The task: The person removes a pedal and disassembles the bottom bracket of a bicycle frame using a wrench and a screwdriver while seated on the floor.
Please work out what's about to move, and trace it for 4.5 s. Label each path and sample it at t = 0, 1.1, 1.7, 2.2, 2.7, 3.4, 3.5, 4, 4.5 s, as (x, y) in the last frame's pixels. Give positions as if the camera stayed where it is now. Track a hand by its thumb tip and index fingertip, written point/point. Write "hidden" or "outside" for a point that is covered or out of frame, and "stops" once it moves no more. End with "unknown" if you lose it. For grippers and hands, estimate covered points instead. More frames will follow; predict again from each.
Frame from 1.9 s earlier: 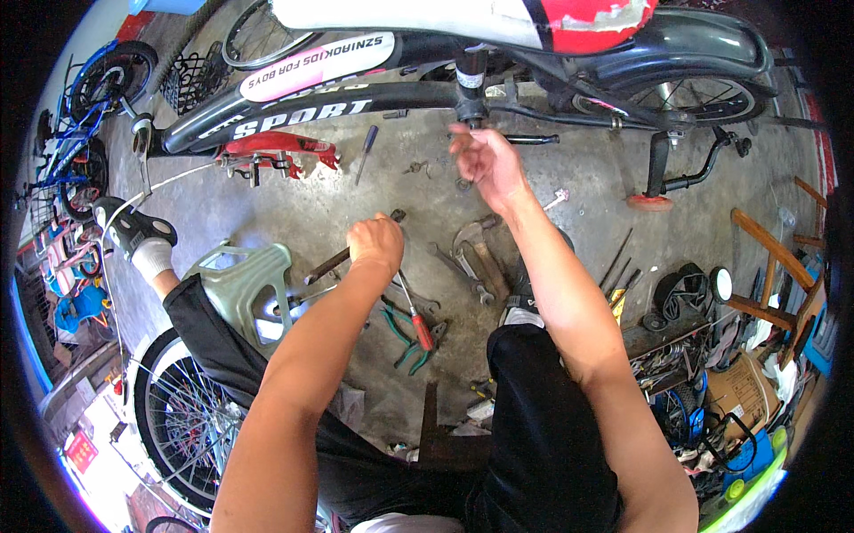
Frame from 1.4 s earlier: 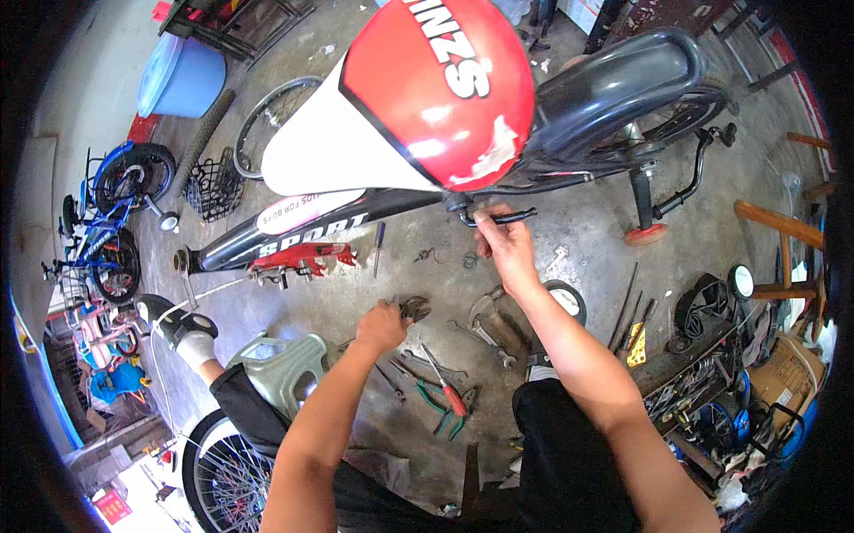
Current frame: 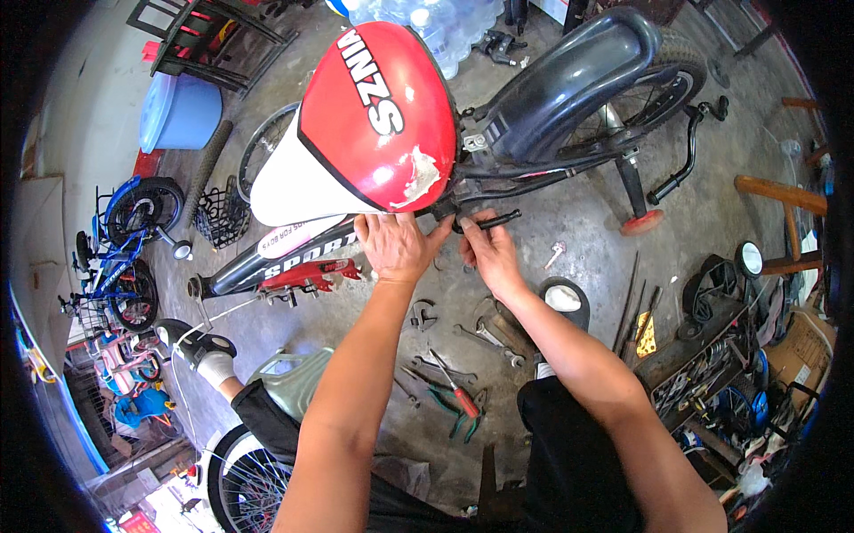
left hand: (443, 219)/(405, 193) (434, 228)/(387, 195) stops

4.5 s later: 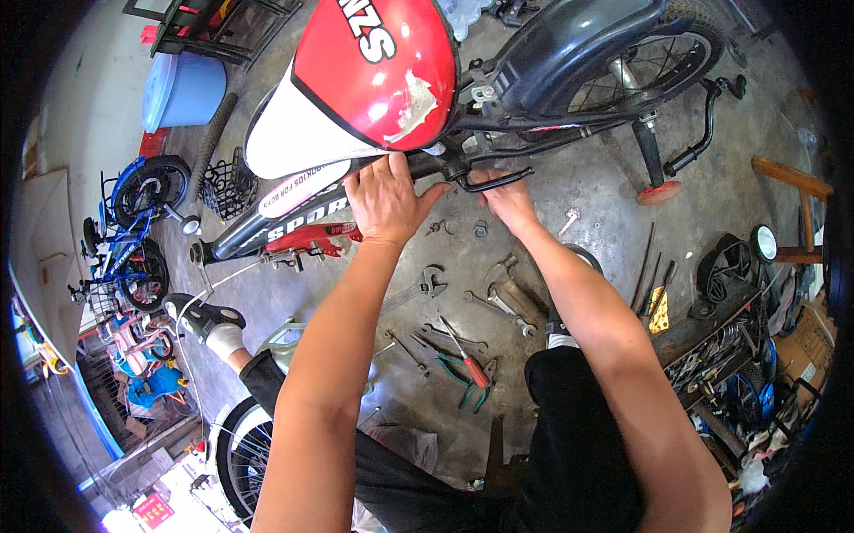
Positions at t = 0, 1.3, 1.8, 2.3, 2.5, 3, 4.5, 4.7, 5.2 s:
right hand: (468, 175)/(479, 194) (463, 177)/(483, 190) (487, 172)/(498, 190) (473, 174)/(479, 187) (485, 178)/(498, 191) (475, 176)/(482, 188) (477, 183)/(482, 196) (476, 171)/(475, 183) (474, 167)/(475, 178)

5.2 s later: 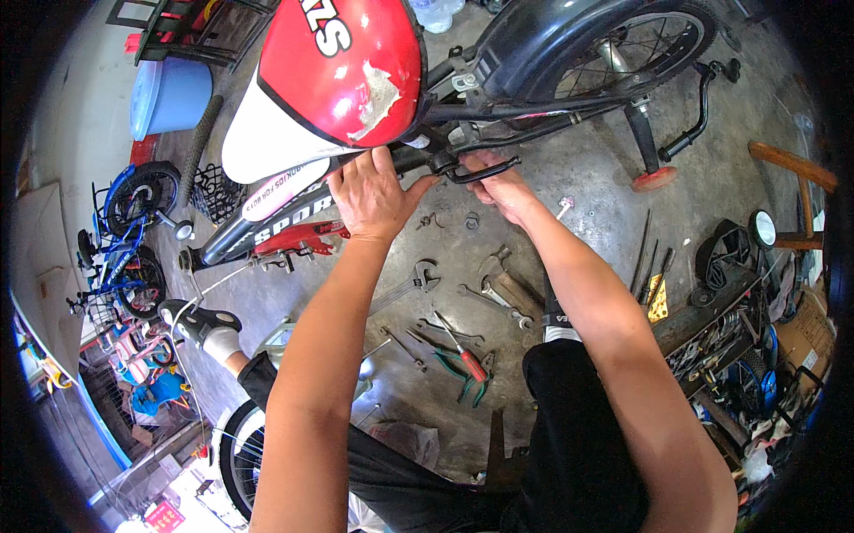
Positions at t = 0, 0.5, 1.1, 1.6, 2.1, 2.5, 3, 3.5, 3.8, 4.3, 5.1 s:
right hand: (463, 157)/(465, 168) (459, 166)/(461, 179) (476, 175)/(474, 185) (467, 167)/(468, 194) (460, 166)/(469, 193) (459, 167)/(476, 197) (466, 173)/(486, 197) (479, 165)/(483, 202) (465, 170)/(474, 206) (476, 160)/(473, 197) (464, 181)/(456, 192)

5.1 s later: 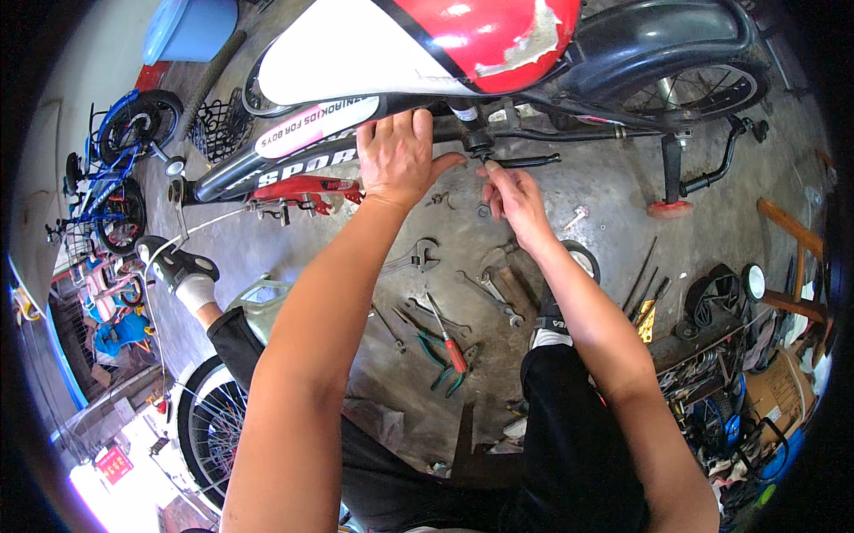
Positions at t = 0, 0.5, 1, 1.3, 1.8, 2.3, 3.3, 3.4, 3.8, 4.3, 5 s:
left hand: (457, 163)/(419, 118) (457, 157)/(422, 118) (455, 154)/(417, 118) (454, 155)/(418, 119) (447, 151)/(421, 119) (441, 151)/(415, 118) stops
right hand: (489, 166)/(477, 176) (480, 171)/(493, 174) (469, 156)/(470, 167) (471, 157)/(476, 165) (460, 175)/(477, 172) (446, 196)/(446, 181) (448, 194)/(453, 187) (453, 189)/(462, 183) (461, 183)/(480, 177) (473, 155)/(472, 178) (462, 165)/(485, 159)

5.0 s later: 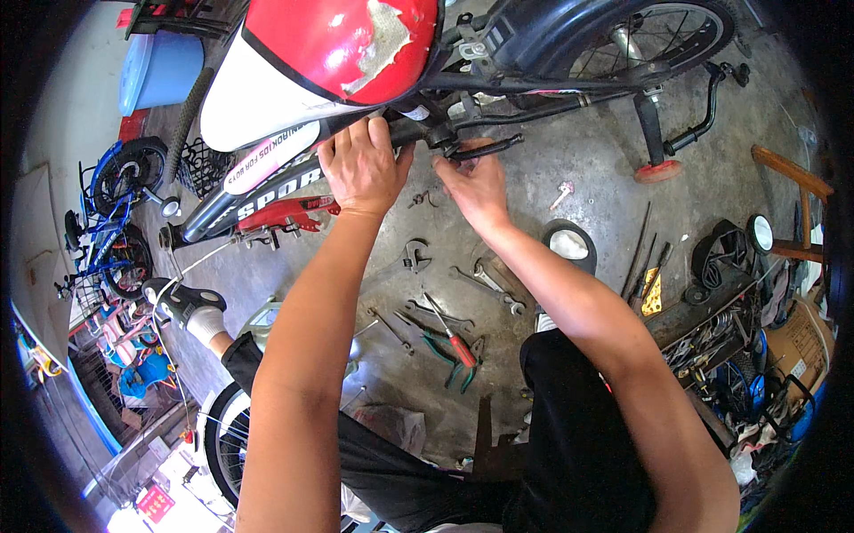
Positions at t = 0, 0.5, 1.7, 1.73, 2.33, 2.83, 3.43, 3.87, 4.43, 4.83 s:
dark round bearing cone nut: (451, 152) (453, 152) (501, 145) (500, 145) (536, 129) (536, 166) (529, 162) stops
left hand: (408, 147)/(377, 126) (405, 147)/(376, 124) (401, 148)/(374, 123) (401, 147)/(374, 123) (401, 148)/(372, 121) (404, 147)/(375, 121) (405, 147)/(378, 121) (406, 145)/(378, 122) (415, 161)/(387, 131) (455, 321)/(436, 325)
right hand: (433, 163)/(457, 152) (435, 160)/(454, 152) (488, 165)/(500, 137) (486, 166)/(499, 137) (524, 143)/(531, 119) (534, 179)/(542, 156) (446, 158)/(446, 165) (454, 154)/(458, 169) (467, 194)/(474, 194) (477, 229)/(479, 228)

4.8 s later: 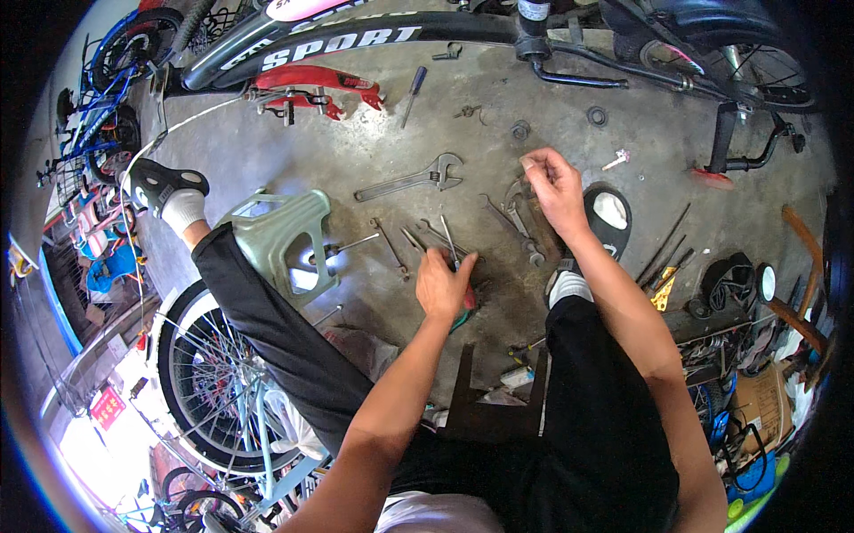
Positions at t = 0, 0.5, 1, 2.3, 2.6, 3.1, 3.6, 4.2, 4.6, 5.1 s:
red-handled screwdriver: (459, 270) (482, 184) (516, 123) (502, 109) (504, 124) (469, 228) (405, 254) (413, 248) stops
silver ball bearing ring: hidden hidden (529, 58) (536, 63) (535, 70) (534, 69) (574, 83) (639, 116) (632, 124) (630, 120)
left hand: (465, 255)/(443, 256) (486, 192)/(474, 185) (516, 123)/(505, 118) (491, 111)/(490, 101) (496, 127)/(493, 119) (466, 229)/(462, 222) (412, 272)/(412, 245) (409, 259)/(402, 250) (412, 261)/(403, 253) (406, 258)/(403, 252)
right hand: (525, 163)/(526, 163) (578, 82)/(578, 81) (580, 76)/(575, 76) (570, 97)/(577, 79) (541, 93)/(544, 67) (516, 74)/(527, 73) (549, 89)/(580, 79) (611, 120)/(641, 111) (616, 136)/(643, 123) (624, 161)/(609, 149)

